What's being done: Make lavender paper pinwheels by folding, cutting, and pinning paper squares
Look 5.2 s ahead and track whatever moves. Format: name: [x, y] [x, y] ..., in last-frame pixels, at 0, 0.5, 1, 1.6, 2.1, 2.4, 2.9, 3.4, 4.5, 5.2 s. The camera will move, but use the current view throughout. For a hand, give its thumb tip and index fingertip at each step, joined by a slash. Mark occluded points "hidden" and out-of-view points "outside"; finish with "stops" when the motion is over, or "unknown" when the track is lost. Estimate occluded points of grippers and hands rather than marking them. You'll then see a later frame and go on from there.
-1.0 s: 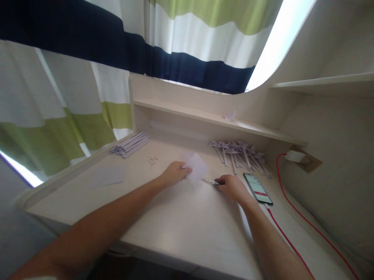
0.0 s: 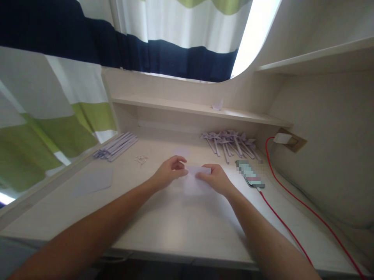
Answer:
lavender paper square with diagonal slits: [198, 177] [198, 174] [203, 118] [199, 135] [196, 140] [195, 141] [191, 146] [187, 125] [189, 121] [191, 121]
left hand: [188, 171]/[186, 164] [193, 175]/[192, 171] [198, 121]/[198, 124] [203, 135]/[200, 134] [193, 133]/[198, 132] [197, 143]/[198, 143] [195, 146]/[195, 147] [190, 120]/[191, 121] [192, 118]/[192, 118] [194, 119]/[194, 119]
right hand: [198, 175]/[199, 177] [197, 169]/[198, 161] [240, 118]/[250, 98] [214, 139]/[213, 135] [214, 140]/[212, 137] [211, 140]/[210, 138] [209, 143]/[207, 141] [207, 145]/[203, 139] [208, 142]/[208, 139] [210, 142]/[209, 140]

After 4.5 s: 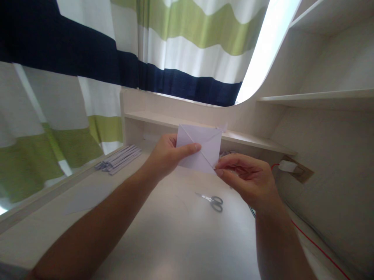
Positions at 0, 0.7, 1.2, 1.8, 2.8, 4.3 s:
lavender paper square with diagonal slits: [199, 149] [201, 149] [201, 149] [200, 149] [200, 152] [191, 144]
left hand: [203, 146]/[202, 145] [205, 149]/[204, 146] [206, 150]/[204, 146] [205, 148]/[203, 146] [204, 151]/[202, 147] [194, 143]/[195, 139]
right hand: [217, 171]/[217, 169] [218, 171]/[218, 170] [217, 171]/[218, 169] [218, 169]/[219, 167] [219, 166]/[227, 159] [220, 207]/[218, 208]

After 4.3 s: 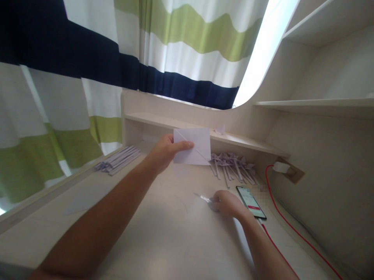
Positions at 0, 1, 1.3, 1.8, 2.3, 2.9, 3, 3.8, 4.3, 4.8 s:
lavender paper square with diagonal slits: [192, 146] [190, 144] [190, 142] [196, 148] [198, 151] stops
gray-handled scissors: [210, 201] [212, 194] [218, 182] [215, 197] stops
left hand: [195, 145]/[196, 141] [193, 142]/[194, 140] [191, 140]/[193, 139] [199, 147]/[200, 144] [201, 150]/[201, 148] [202, 150]/[202, 148] stops
right hand: [217, 206]/[216, 208] [214, 199]/[216, 202] [211, 186]/[214, 187] [203, 207]/[212, 205] [204, 205]/[216, 206] stops

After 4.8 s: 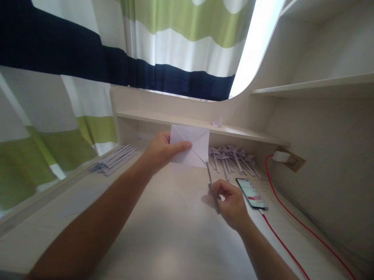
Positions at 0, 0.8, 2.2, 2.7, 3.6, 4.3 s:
lavender paper square with diagonal slits: [190, 145] [190, 145] [190, 145] [190, 145] [189, 141] [183, 131]
gray-handled scissors: [213, 189] [213, 190] [213, 191] [213, 191] [203, 205] [193, 210]
left hand: [194, 146]/[193, 142] [194, 145]/[193, 142] [193, 145]/[192, 141] [193, 146]/[192, 142] [192, 140]/[192, 138] [186, 130]/[186, 127]
right hand: [201, 198]/[213, 200] [201, 197]/[213, 200] [200, 197]/[214, 200] [201, 198]/[214, 200] [205, 214]/[210, 210] [197, 160]/[199, 148]

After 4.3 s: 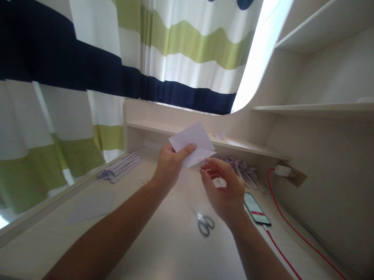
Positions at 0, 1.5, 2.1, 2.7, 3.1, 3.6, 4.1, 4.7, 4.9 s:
lavender paper square with diagonal slits: [193, 145] [200, 148] [200, 148] [200, 149] stops
left hand: [197, 144]/[195, 141] [203, 151]/[199, 155] [206, 153]/[201, 156] [205, 152]/[201, 157] stops
right hand: [206, 172]/[208, 161] [208, 172]/[207, 168] [209, 170]/[211, 167] [208, 172]/[208, 168] [208, 171]/[209, 168] [210, 171]/[213, 168] [209, 172]/[211, 167] [209, 171]/[212, 169] [209, 170]/[213, 168]

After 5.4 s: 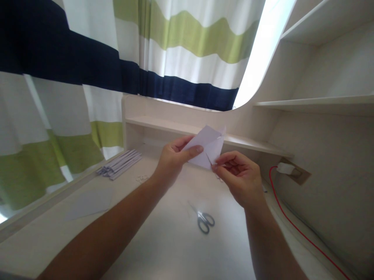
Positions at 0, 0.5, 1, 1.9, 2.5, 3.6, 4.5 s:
lavender paper square with diagonal slits: [205, 147] [194, 158] [186, 147] [182, 140] [199, 157] stops
gray-handled scissors: [202, 219] [202, 219] [202, 219] [211, 208] [222, 199] stops
left hand: [203, 149]/[202, 141] [198, 163]/[198, 155] [192, 147]/[191, 143] [188, 140]/[191, 135] [207, 160]/[205, 158] [210, 165]/[204, 159] [209, 165]/[203, 158]
right hand: [212, 167]/[216, 164] [209, 171]/[208, 169] [204, 188]/[207, 189] [209, 211]/[213, 213] [208, 205]/[219, 206] [209, 204]/[221, 209] [209, 204]/[221, 210]

